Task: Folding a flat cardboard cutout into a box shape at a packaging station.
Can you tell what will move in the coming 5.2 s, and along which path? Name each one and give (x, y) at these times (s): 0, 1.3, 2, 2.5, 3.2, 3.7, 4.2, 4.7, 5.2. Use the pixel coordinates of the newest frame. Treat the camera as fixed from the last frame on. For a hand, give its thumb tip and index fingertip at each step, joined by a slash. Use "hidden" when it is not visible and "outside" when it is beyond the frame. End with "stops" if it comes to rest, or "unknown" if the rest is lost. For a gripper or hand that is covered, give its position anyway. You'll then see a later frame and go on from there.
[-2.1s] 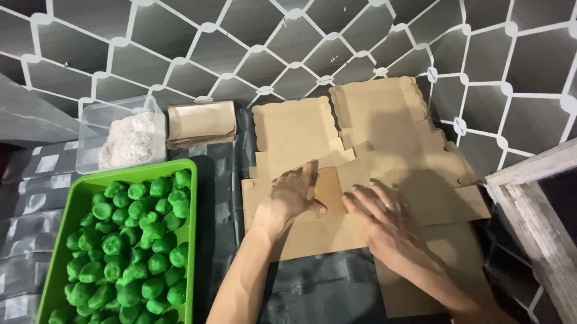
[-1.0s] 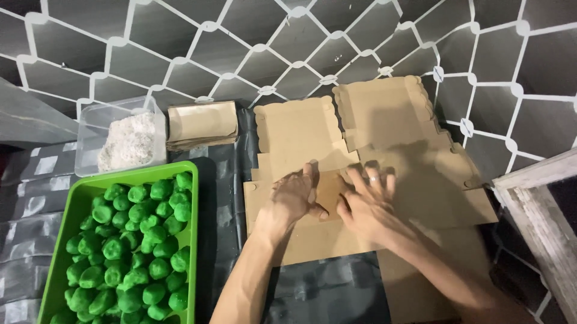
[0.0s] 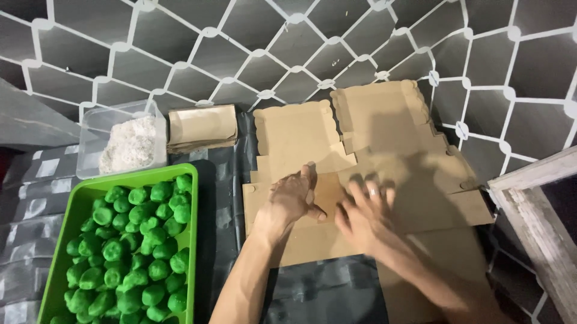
left hand: (324, 221)/(306, 178) (322, 222)/(305, 177) (322, 221)/(304, 172) (324, 223)/(307, 182) (317, 219)/(306, 177) (318, 217)/(306, 169) (323, 222)/(303, 181) (324, 222)/(305, 178) (287, 196)/(265, 153)
right hand: (338, 208)/(349, 209) (333, 194)/(351, 198) (334, 201)/(346, 195) (337, 208)/(349, 204) (337, 205)/(349, 200) (332, 222)/(347, 217) (336, 219)/(347, 203) (335, 204)/(348, 207) (305, 254)/(294, 253)

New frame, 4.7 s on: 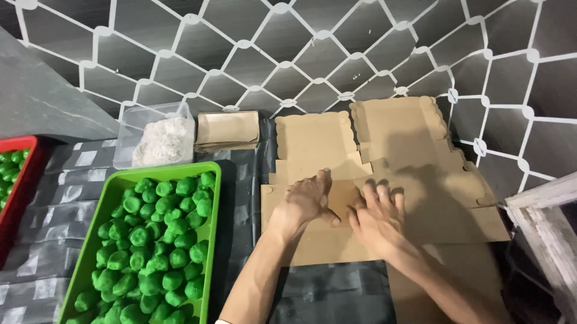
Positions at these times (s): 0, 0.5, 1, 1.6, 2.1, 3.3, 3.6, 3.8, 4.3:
left hand: (337, 227)/(320, 183) (302, 199)/(283, 157) (276, 185)/(274, 162) (300, 183)/(296, 171) (295, 188)/(294, 183) (291, 178)/(291, 177) (291, 179)/(291, 177) (289, 180)/(288, 176) (292, 179)/(293, 176)
right hand: (348, 210)/(361, 215) (317, 254)/(307, 251) (352, 224)/(355, 208) (361, 219)/(370, 216) (323, 232)/(306, 226) (294, 217)/(287, 204) (305, 238)/(301, 223) (294, 205)/(289, 194) (292, 229)/(287, 208)

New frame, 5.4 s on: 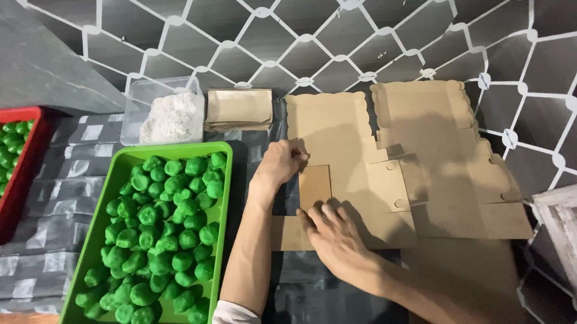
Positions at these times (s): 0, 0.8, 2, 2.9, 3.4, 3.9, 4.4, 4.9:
left hand: (297, 160)/(303, 160) (306, 158)/(303, 159) (302, 156)/(306, 158) (305, 156)/(305, 161) (310, 156)/(305, 161) (340, 163)/(306, 148) (297, 173)/(286, 158) (282, 175)/(277, 164)
right hand: (328, 239)/(302, 210) (324, 213)/(316, 210) (317, 201)/(305, 191) (326, 224)/(315, 210) (319, 227)/(309, 213) (329, 215)/(326, 213) (371, 157)/(369, 134) (369, 159)/(372, 115)

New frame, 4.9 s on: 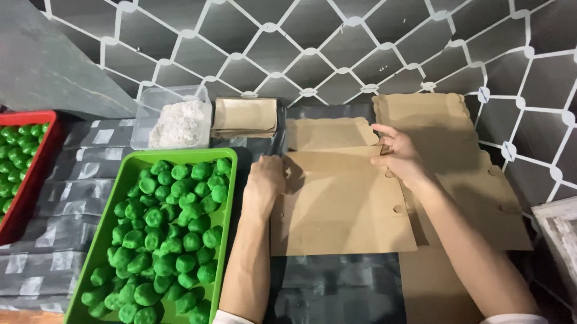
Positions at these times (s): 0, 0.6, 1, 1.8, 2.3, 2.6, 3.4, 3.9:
brown cardboard box cutout with scalloped edge: (335, 178) (335, 178) (335, 179) (341, 194) (336, 202) (335, 205) (335, 214) (336, 216)
left hand: (284, 184)/(280, 173) (289, 194)/(283, 167) (282, 184)/(275, 170) (288, 170)/(285, 177) (299, 200)/(279, 170) (290, 196)/(284, 187) (304, 200)/(284, 182) (301, 191)/(283, 181)
right hand: (369, 170)/(372, 128) (374, 136)/(391, 122) (366, 155)/(381, 145) (399, 195)/(392, 199) (384, 205)/(368, 208) (386, 205)/(351, 188) (334, 202)/(337, 200) (360, 190)/(359, 192)

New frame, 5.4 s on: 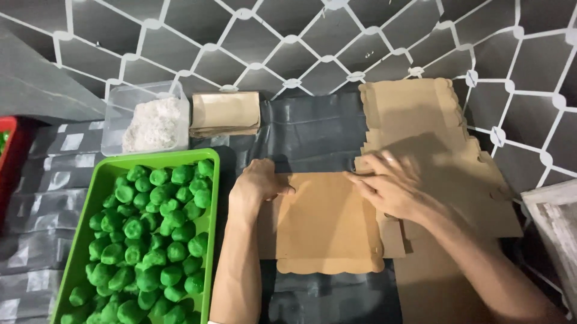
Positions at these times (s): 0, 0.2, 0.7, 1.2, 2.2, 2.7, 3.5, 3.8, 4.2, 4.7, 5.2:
left hand: (294, 196)/(270, 179) (293, 195)/(271, 180) (293, 194)/(269, 177) (285, 189)/(269, 175) (292, 194)/(270, 180) (285, 180)/(272, 179) (282, 182)/(271, 178) (296, 196)/(269, 177) (293, 196)/(269, 177) (294, 194)/(268, 175) (285, 189)/(269, 178)
right hand: (361, 184)/(357, 185) (348, 183)/(342, 183) (341, 185)/(347, 189) (289, 194)/(296, 193) (336, 191)/(344, 195) (303, 193)/(302, 196) (292, 193)/(296, 190) (348, 186)/(352, 191) (335, 190)/(339, 191) (345, 187)/(341, 185) (288, 195)/(300, 196)

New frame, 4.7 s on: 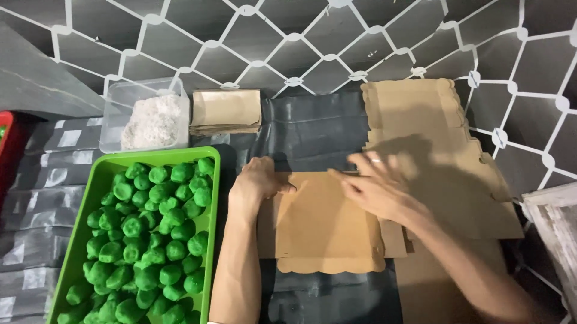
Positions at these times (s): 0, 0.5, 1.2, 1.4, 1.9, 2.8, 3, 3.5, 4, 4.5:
brown cardboard box cutout with scalloped edge: (329, 212) (328, 214) (329, 213) (330, 212) (331, 212) (337, 194) (329, 186) (332, 186) (327, 183) (324, 183)
left hand: (295, 193)/(269, 174) (287, 187)/(270, 177) (294, 193)/(268, 177) (293, 192)/(270, 177) (299, 194)/(268, 177) (253, 100)/(274, 107) (281, 126)/(264, 94) (316, 120)/(309, 102) (345, 175)/(339, 152) (340, 164)/(335, 154)
right hand: (347, 186)/(343, 184) (289, 194)/(302, 195) (310, 191)/(316, 194) (308, 192)/(317, 196) (372, 256)/(353, 199) (372, 112)/(371, 93) (353, 112)/(369, 74) (371, 165)/(371, 131) (378, 176)/(374, 136) (366, 186)/(354, 168)

